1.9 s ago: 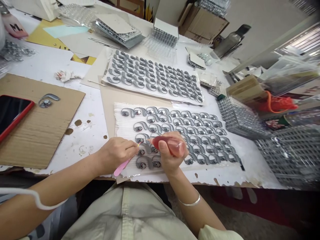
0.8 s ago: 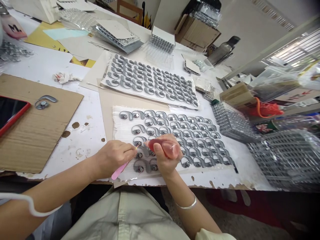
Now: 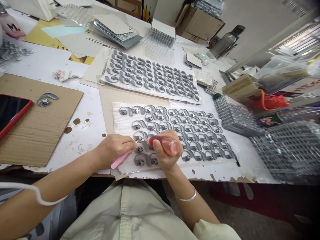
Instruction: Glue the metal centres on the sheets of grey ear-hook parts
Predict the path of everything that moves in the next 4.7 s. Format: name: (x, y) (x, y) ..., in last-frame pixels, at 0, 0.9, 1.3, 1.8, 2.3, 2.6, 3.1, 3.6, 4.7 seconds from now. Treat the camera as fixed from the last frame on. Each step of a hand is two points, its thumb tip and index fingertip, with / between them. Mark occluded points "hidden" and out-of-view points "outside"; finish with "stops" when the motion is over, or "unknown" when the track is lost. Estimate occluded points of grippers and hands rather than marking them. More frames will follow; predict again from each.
red glue squeeze bottle: (165, 145) (165, 146) (163, 147) (162, 147) (161, 148) (162, 148) (160, 148) (159, 147) (206, 143)
pink pick tool: (123, 157) (122, 154) (120, 146) (120, 142) (119, 141) (120, 140) (119, 140) (119, 140) (113, 158)
left hand: (132, 147)/(135, 148) (133, 148)/(135, 148) (133, 144)/(135, 145) (133, 143)/(135, 143) (133, 142)/(135, 143) (132, 142)/(135, 143) (133, 143)/(135, 143) (133, 142)/(135, 142) (130, 156)/(131, 151)
right hand: (154, 140)/(159, 138) (155, 141)/(159, 139) (153, 143)/(157, 140) (151, 144)/(156, 140) (151, 144)/(155, 140) (153, 144)/(156, 140) (151, 145)/(155, 140) (149, 145)/(153, 140) (219, 141)/(200, 137)

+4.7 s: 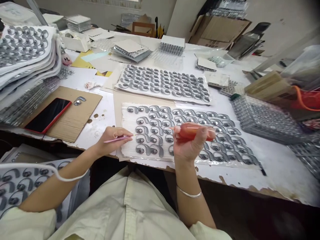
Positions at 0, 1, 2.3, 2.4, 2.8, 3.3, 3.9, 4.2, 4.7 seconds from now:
red glue squeeze bottle: (196, 132) (160, 140) (161, 140) (160, 141) (159, 141) (160, 142) (164, 145) (162, 145) (160, 145)
pink pick tool: (118, 139) (123, 158) (123, 158) (123, 158) (123, 158) (123, 157) (122, 153) (121, 149) (121, 148)
left hand: (131, 140)/(133, 137) (134, 149)/(137, 147) (133, 150)/(137, 147) (133, 150)/(137, 147) (132, 150)/(137, 148) (133, 150)/(137, 147) (134, 149)/(136, 147) stops
right hand: (204, 127)/(193, 128) (151, 138)/(155, 133) (153, 139)/(157, 135) (152, 139)/(156, 135) (151, 138)/(155, 135) (153, 140)/(156, 137) (154, 143)/(159, 139) (152, 142)/(157, 139) (151, 143)/(155, 139)

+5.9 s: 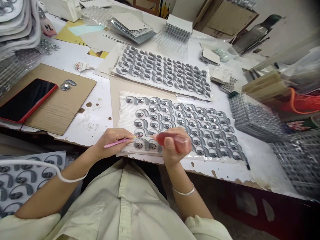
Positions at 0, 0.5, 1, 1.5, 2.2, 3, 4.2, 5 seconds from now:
red glue squeeze bottle: (173, 141) (231, 150) (225, 153) (227, 152) (217, 150) (187, 153) (181, 155) (184, 159)
pink pick tool: (118, 142) (107, 132) (142, 145) (95, 104) (138, 140) (135, 165) stops
grey ear-hook part with metal centre: (141, 145) (141, 145) (139, 144) (99, 102) (92, 95) stops
left hand: (131, 142)/(136, 140) (126, 130)/(125, 132) (139, 148)/(139, 143) (107, 108)/(97, 105) (150, 148)/(160, 142) (149, 157)/(153, 155) stops
right hand: (165, 137)/(168, 135) (255, 147)/(232, 146) (240, 151)/(221, 151) (240, 150)/(222, 148) (226, 147)/(212, 144) (184, 154)/(180, 145) (171, 152)/(174, 145) (175, 156)/(179, 149)

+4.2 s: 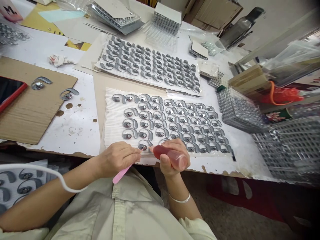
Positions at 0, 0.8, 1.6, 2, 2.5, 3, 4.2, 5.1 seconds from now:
red glue squeeze bottle: (170, 156) (173, 161) (170, 159) (172, 161) (171, 160) (172, 161) (170, 167) (167, 167)
pink pick tool: (124, 171) (124, 168) (124, 168) (124, 167) (124, 167) (124, 165) (123, 148) (124, 146)
left hand: (137, 158)/(141, 157) (137, 158)/(141, 158) (136, 158)/(141, 157) (136, 158)/(141, 157) (136, 158)/(141, 157) (136, 158)/(141, 157) (137, 151)/(139, 151) (137, 151)/(139, 150)
right hand: (160, 154)/(163, 146) (164, 158)/(168, 150) (161, 157)/(164, 148) (162, 158)/(166, 152) (161, 158)/(165, 150) (164, 160)/(167, 153) (161, 164)/(166, 155) (157, 165)/(162, 155)

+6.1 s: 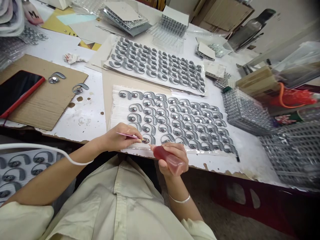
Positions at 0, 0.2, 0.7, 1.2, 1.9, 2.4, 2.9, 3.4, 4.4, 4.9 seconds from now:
red glue squeeze bottle: (169, 159) (166, 158) (202, 148) (215, 118) (177, 128) (168, 128) (167, 127) (170, 128) stops
pink pick tool: (129, 135) (129, 135) (128, 129) (126, 99) (131, 144) (129, 148) (129, 148) (128, 147) (128, 145) (128, 144)
left hand: (141, 141)/(142, 141) (141, 141)/(143, 141) (142, 136)/(142, 135) (144, 105)/(143, 104) (142, 135)/(146, 134) (142, 136)/(142, 135) (142, 135)/(141, 136) stops
right hand: (158, 161)/(164, 148) (155, 158)/(162, 147) (214, 151)/(195, 141) (232, 111)/(211, 110) (172, 125)/(174, 122) (158, 125)/(163, 122) (159, 125)/(163, 122) (161, 124)/(165, 122) (165, 125)/(168, 123) (162, 124)/(166, 122)

